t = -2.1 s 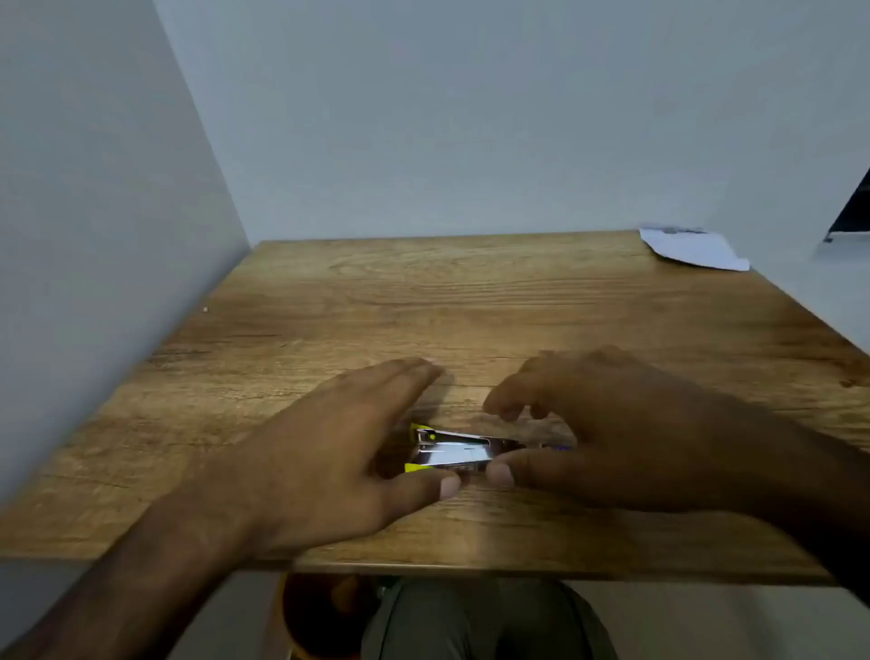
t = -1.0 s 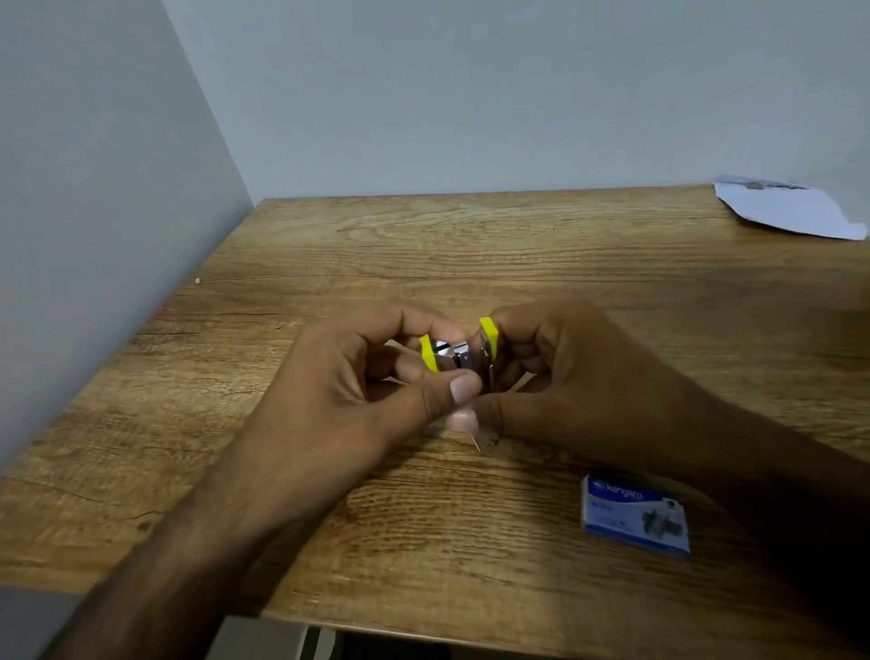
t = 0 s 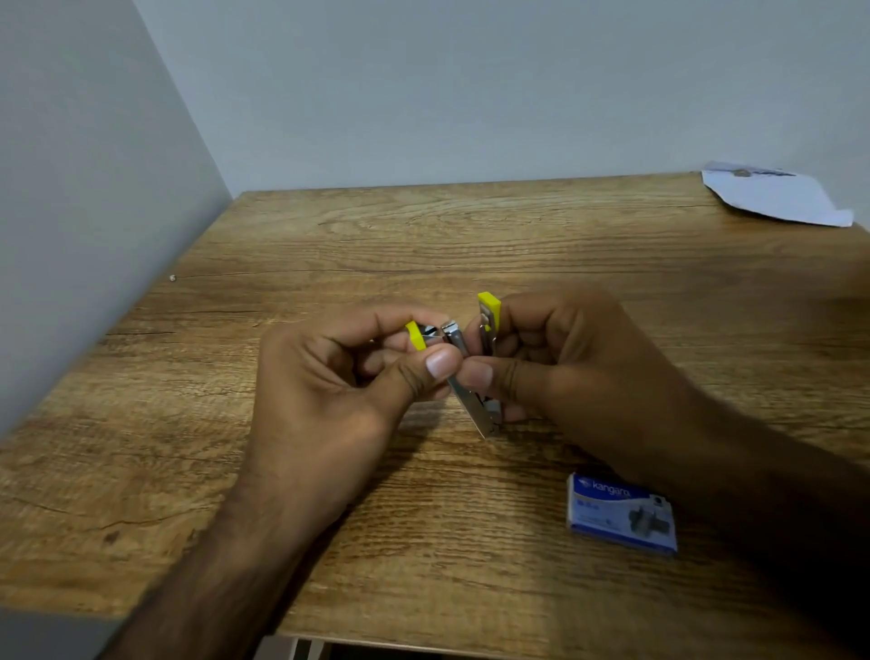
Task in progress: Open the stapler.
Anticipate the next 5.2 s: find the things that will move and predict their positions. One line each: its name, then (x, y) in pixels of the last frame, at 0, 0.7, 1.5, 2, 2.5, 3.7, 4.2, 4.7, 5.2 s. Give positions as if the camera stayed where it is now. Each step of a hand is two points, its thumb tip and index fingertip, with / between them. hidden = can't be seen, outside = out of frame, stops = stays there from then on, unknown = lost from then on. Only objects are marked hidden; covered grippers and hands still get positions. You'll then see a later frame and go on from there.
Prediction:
metal stapler with yellow tips: (468, 370) (424, 405) (426, 420) (457, 408) (459, 403) (452, 407) (435, 327) (496, 287) (467, 302)
left hand: (449, 353)/(446, 324) (335, 377)/(327, 337) (417, 440)/(436, 396) (476, 419)/(504, 380) (478, 417)/(483, 395) (463, 379)/(461, 396) (441, 332)/(445, 331) (480, 315)/(469, 286) (485, 316)/(483, 277)
right hand: (460, 366)/(448, 347) (494, 391)/(481, 362) (499, 428)/(492, 398) (500, 423)/(498, 397) (499, 421)/(499, 399) (488, 355)/(477, 282) (499, 335)/(489, 308) (496, 308)/(450, 308) (501, 313)/(449, 307)

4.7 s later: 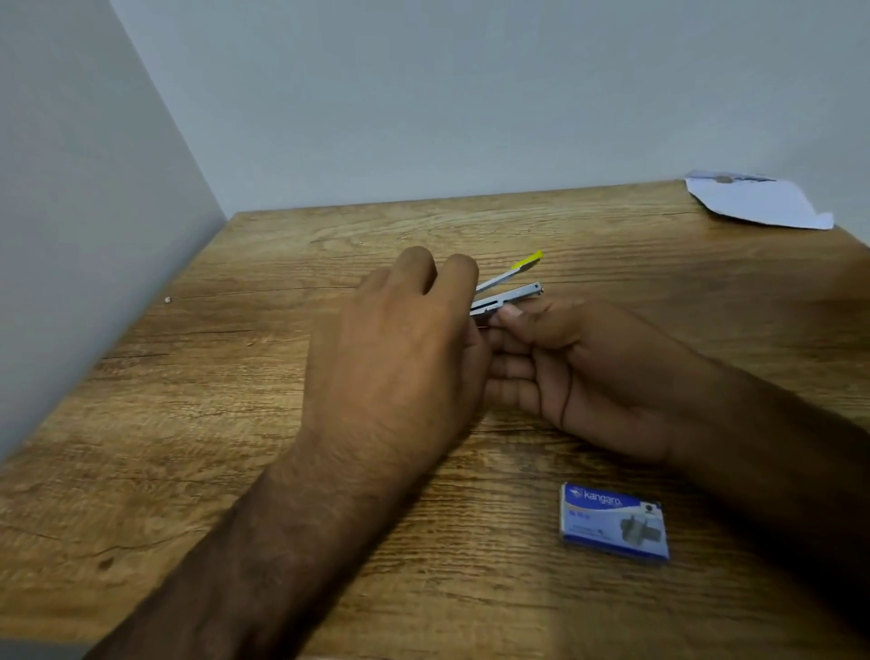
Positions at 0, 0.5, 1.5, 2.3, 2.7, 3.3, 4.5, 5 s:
metal stapler with yellow tips: (487, 299) (459, 315) (462, 325) (455, 346) (423, 370) (431, 400) (432, 421) (422, 422)
short strip of staples: hidden hidden hidden (503, 345) (532, 356) hidden hidden hidden
left hand: (472, 327)/(460, 299) (476, 328)/(474, 290) (456, 317)/(471, 302) (446, 345)/(470, 343) (433, 353)/(457, 350) (426, 424)/(453, 392) (412, 444)/(406, 402) unknown
right hand: (488, 320)/(443, 321) (493, 324)/(442, 320) (489, 333)/(456, 324) (514, 356)/(477, 340) (558, 374)/(510, 340) (503, 373)/(497, 356) (740, 406)/(720, 404) (840, 482)/(809, 468)

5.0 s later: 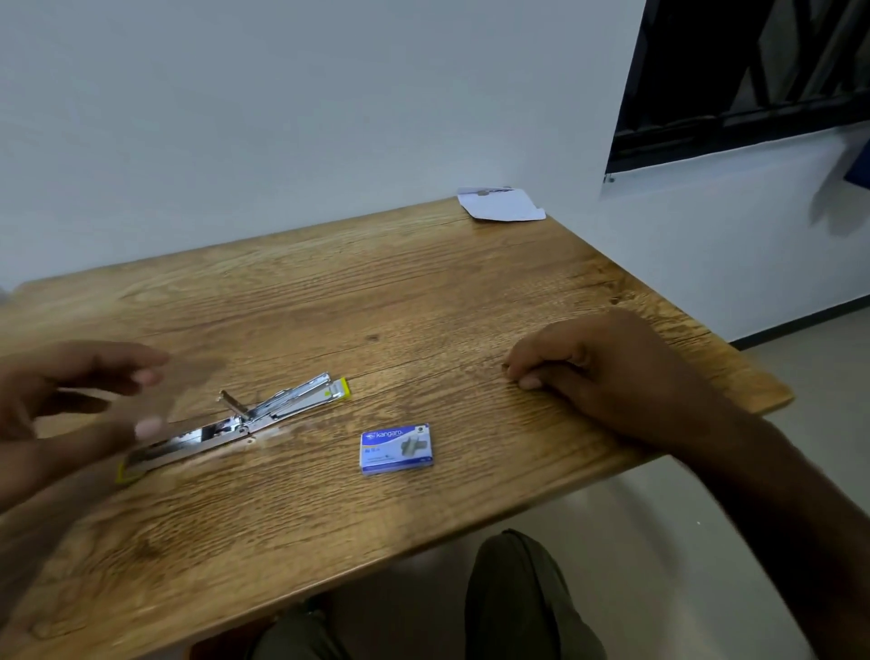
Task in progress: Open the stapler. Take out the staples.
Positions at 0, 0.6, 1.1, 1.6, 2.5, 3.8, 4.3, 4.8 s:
blue staple box: (396, 448) (396, 448) (406, 446) (417, 434) (391, 449) (393, 450) (409, 443) (425, 447)
short strip of staples: hidden hidden hidden hidden hidden hidden (381, 424) (444, 405)
right hand: (528, 376)/(509, 372) (444, 497)/(424, 407) (422, 465)/(408, 415) (444, 455)/(428, 404) (360, 463)/(349, 459) (355, 428)/(355, 423) (376, 395)/(363, 415) (441, 376)/(434, 395)

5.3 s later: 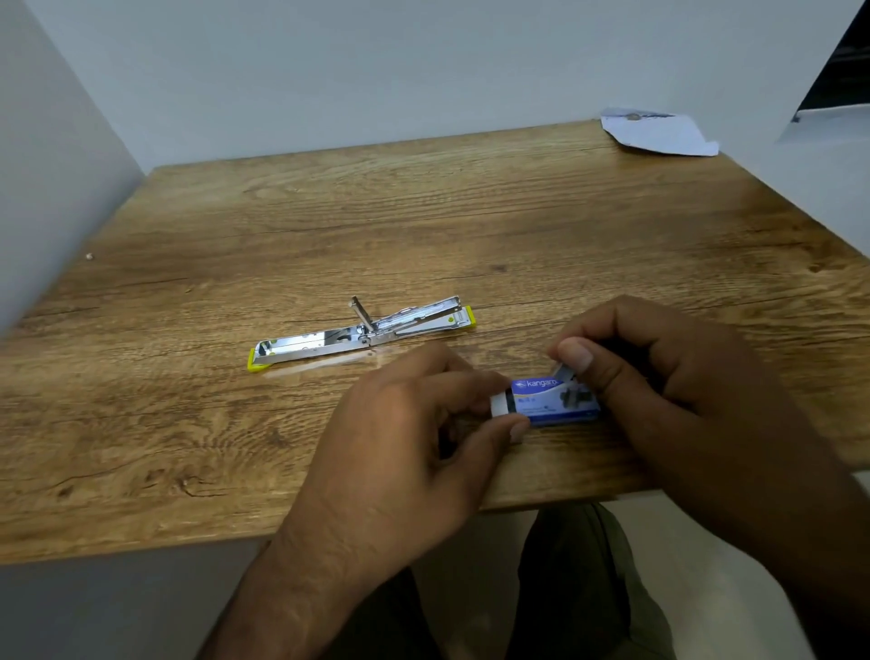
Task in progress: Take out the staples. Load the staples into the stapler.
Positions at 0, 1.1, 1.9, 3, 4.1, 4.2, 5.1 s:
short strip of staples: (561, 372) (572, 395) (503, 304) (385, 315) (382, 325) (378, 324) (385, 320)
left hand: (519, 411)/(521, 379) (519, 411)/(512, 372) (502, 389)/(490, 347) (390, 335)/(375, 319) stops
right hand: (570, 346)/(548, 360) (585, 369)/(559, 374) (505, 263)/(487, 284) (397, 315)/(382, 312) (402, 321)/(389, 325) (401, 323)/(390, 327) (415, 325)/(396, 324)

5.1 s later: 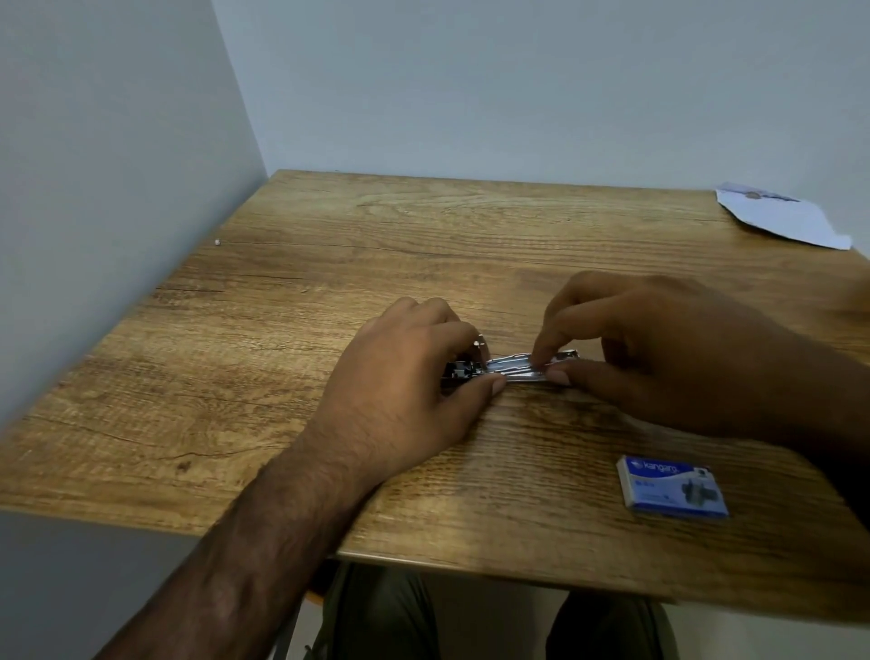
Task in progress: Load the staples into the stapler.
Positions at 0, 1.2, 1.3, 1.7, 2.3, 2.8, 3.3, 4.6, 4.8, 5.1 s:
metal stapler with yellow tips: (478, 369) (547, 373) (549, 373) (488, 372) (500, 372) (581, 357) (588, 369) (533, 294) (534, 294) (525, 369)
left hand: (508, 372)/(484, 357) (531, 371)/(532, 369) (532, 369)/(532, 369) (453, 387)/(443, 361) (457, 370)/(455, 341) (570, 334)/(578, 326) (577, 351)/(585, 343) (542, 316)/(533, 311) (549, 326)/(535, 314) (519, 406)/(475, 295)
right hand: (555, 377)/(522, 368) (589, 379)/(572, 374) (590, 376)/(574, 373) (588, 375)/(579, 360) (580, 361)/(570, 347) (611, 321)/(611, 300) (605, 328)/(603, 314) (540, 337)/(514, 255) (551, 341)/(521, 266) (520, 402)/(488, 357)

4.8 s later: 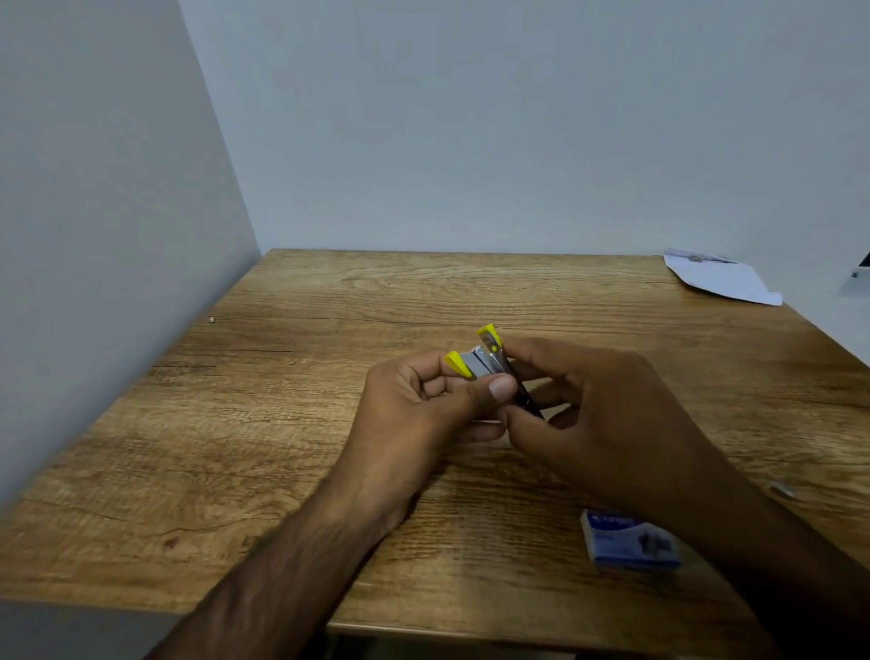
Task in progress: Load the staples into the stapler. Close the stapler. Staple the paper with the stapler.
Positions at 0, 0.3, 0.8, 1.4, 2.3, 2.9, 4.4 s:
metal stapler with yellow tips: (487, 367) (480, 435) (442, 486) (442, 462) (441, 427) stops
blue staple box: (631, 542) (631, 542) (626, 532) (621, 522) (563, 486) stops
white folded paper: (720, 278) (720, 278) (720, 278) (720, 278) (720, 278) (720, 278) (554, 288)
left hand: (505, 392)/(496, 380) (482, 468)/(441, 366) (429, 514)/(432, 453) (602, 550)/(575, 464) (602, 530)/(592, 461) (718, 322)/(717, 274) (531, 315)/(533, 308)
right hand: (506, 407)/(477, 342) (479, 465)/(453, 423) (455, 502)/(431, 459) (636, 574)/(599, 480) (605, 514)/(593, 445) (721, 276)/(723, 234) (605, 319)/(580, 307)

